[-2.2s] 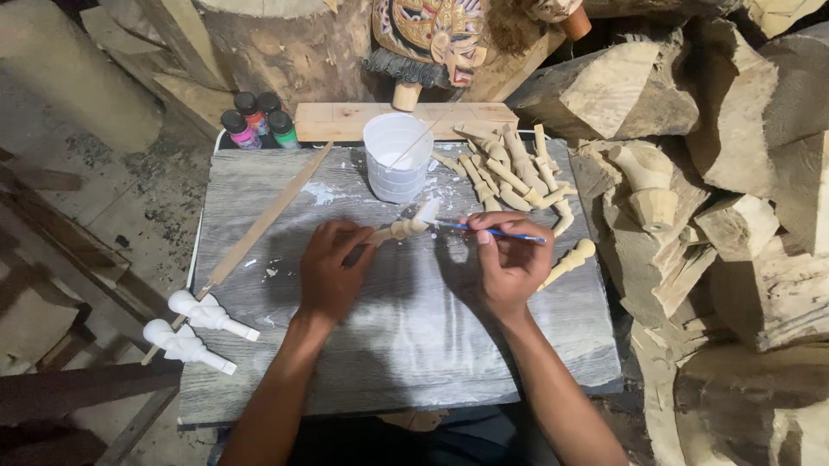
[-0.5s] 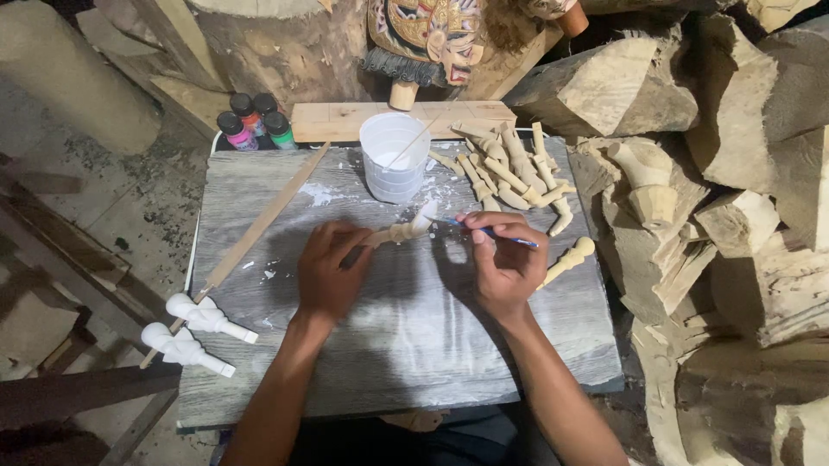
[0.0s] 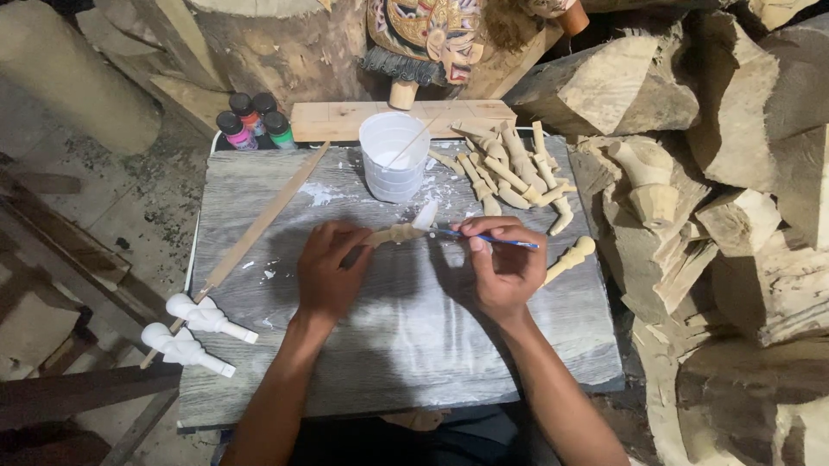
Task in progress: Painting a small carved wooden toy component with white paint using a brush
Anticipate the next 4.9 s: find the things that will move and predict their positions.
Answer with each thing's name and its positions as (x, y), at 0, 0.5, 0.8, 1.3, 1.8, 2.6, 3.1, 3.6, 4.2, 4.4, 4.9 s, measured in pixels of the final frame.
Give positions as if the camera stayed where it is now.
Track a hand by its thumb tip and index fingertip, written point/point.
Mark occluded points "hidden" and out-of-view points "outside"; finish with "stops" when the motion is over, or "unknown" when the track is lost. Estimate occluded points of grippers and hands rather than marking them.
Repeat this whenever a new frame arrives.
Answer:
thin blue paintbrush: (479, 238) (484, 224) (487, 221) (490, 224) (484, 241) (486, 235) (484, 237) (495, 223) (483, 238) (480, 242) (482, 235)
right hand: (473, 238)/(495, 237) (484, 223)/(510, 216) (488, 217)/(514, 215) (483, 217)/(505, 221) (479, 239)/(497, 237) (482, 232)/(499, 234) (483, 234)/(501, 231) (489, 216)/(505, 223) (479, 234)/(498, 236) stops

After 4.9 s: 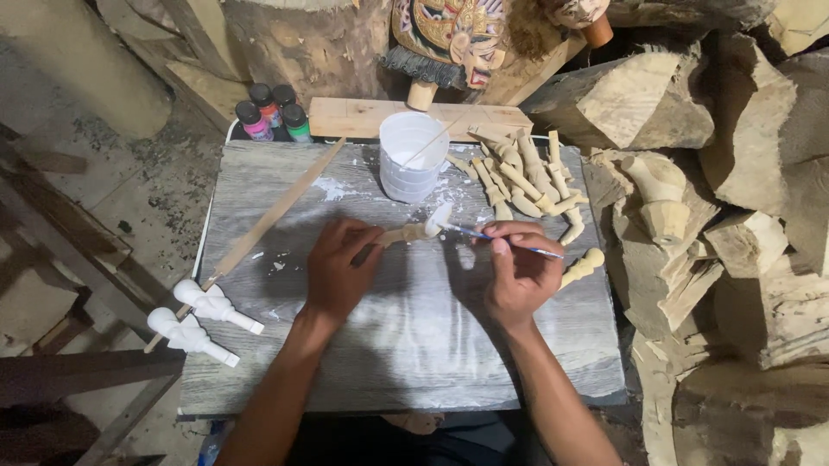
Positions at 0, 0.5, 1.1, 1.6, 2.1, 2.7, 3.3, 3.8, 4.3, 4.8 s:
thin blue paintbrush: (500, 239) (502, 239) (512, 230) (509, 234) (516, 224) (509, 231) (511, 230) (515, 225) (462, 154) (398, 129)
right hand: (497, 239)/(515, 243) (502, 235)/(522, 236) (512, 223)/(527, 230) (512, 229)/(531, 230) (516, 221)/(532, 224) (513, 226)/(530, 229) (509, 225)/(522, 232) (517, 226)/(535, 226) (462, 155)/(478, 150) (398, 141)/(396, 139)

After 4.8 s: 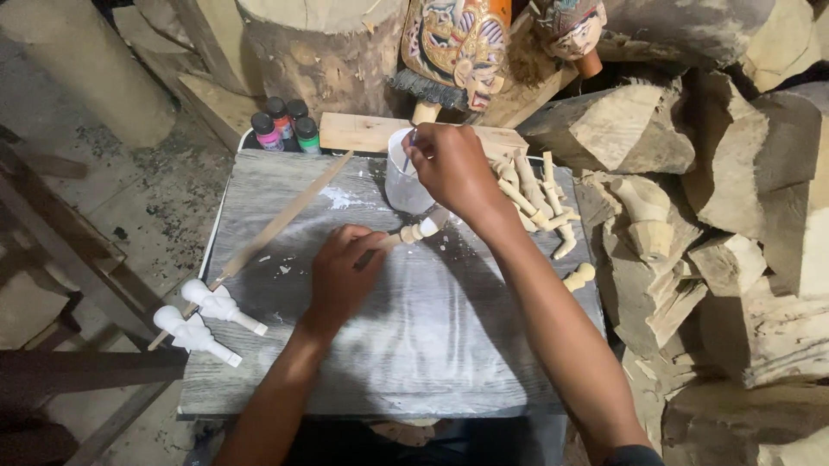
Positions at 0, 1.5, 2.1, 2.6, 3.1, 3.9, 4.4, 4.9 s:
thin blue paintbrush: (411, 142) (476, 148) (500, 207) (495, 215) (486, 214) (504, 215) (505, 232) (503, 236)
right hand: (410, 153)/(408, 152) (485, 146)/(490, 140) (522, 202)/(533, 200) (514, 209)/(526, 202) (487, 216)/(515, 190) (505, 215)/(525, 211) (502, 227)/(520, 236) (499, 233)/(518, 243)

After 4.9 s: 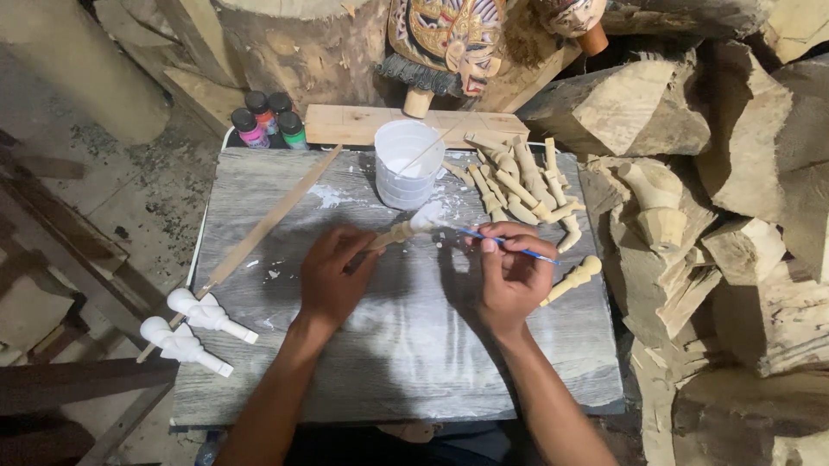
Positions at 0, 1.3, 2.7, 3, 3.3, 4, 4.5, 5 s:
thin blue paintbrush: (495, 241) (484, 245) (490, 242) (481, 248) (477, 255) (492, 241) (481, 251) (492, 238)
right hand: (490, 238)/(511, 248) (482, 242)/(497, 255) (487, 235)/(499, 248) (477, 245)/(493, 256) (471, 252)/(489, 260) (488, 238)/(502, 249) (478, 249)/(495, 257) (490, 232)/(504, 241)

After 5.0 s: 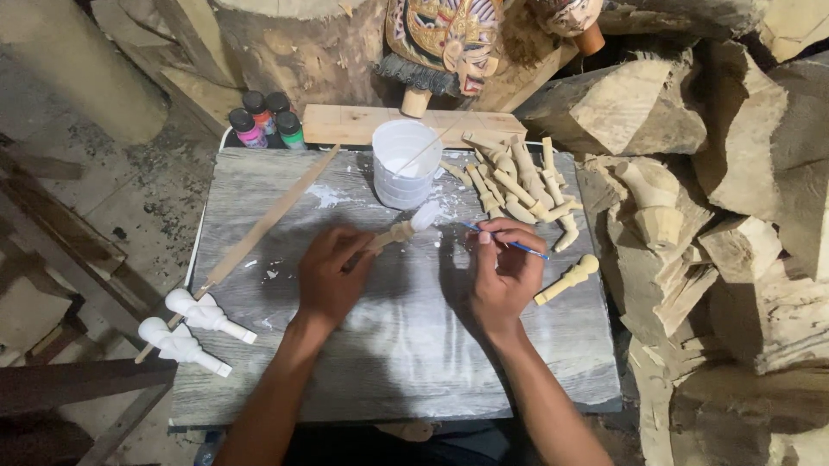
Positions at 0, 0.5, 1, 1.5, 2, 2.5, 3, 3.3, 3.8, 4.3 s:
thin blue paintbrush: (491, 237) (495, 235) (481, 250) (485, 242) (488, 239) (475, 255) (474, 262) (481, 252) (486, 250) (474, 261)
right hand: (488, 231)/(503, 239) (492, 229)/(501, 238) (478, 247)/(492, 259) (484, 240)/(496, 249) (485, 235)/(497, 244) (471, 254)/(487, 264) (469, 259)/(487, 268) (480, 247)/(495, 258) (483, 244)/(496, 257) (468, 259)/(483, 269)

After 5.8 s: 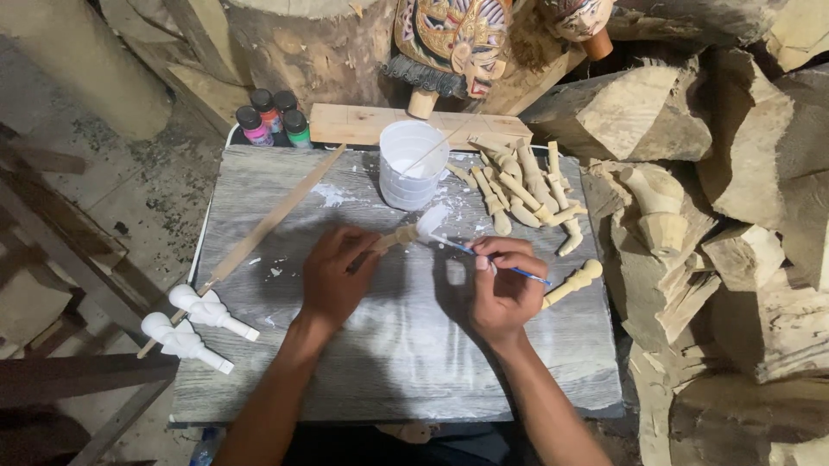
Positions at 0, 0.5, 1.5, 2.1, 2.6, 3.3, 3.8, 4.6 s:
thin blue paintbrush: (486, 259) (497, 240) (496, 245) (488, 255) (498, 242) (490, 259) (499, 240) (484, 263)
right hand: (482, 253)/(497, 266) (495, 237)/(508, 246) (494, 241)/(509, 249) (484, 250)/(500, 260) (494, 237)/(508, 246) (483, 254)/(503, 262) (495, 235)/(509, 243) (478, 260)/(495, 266)

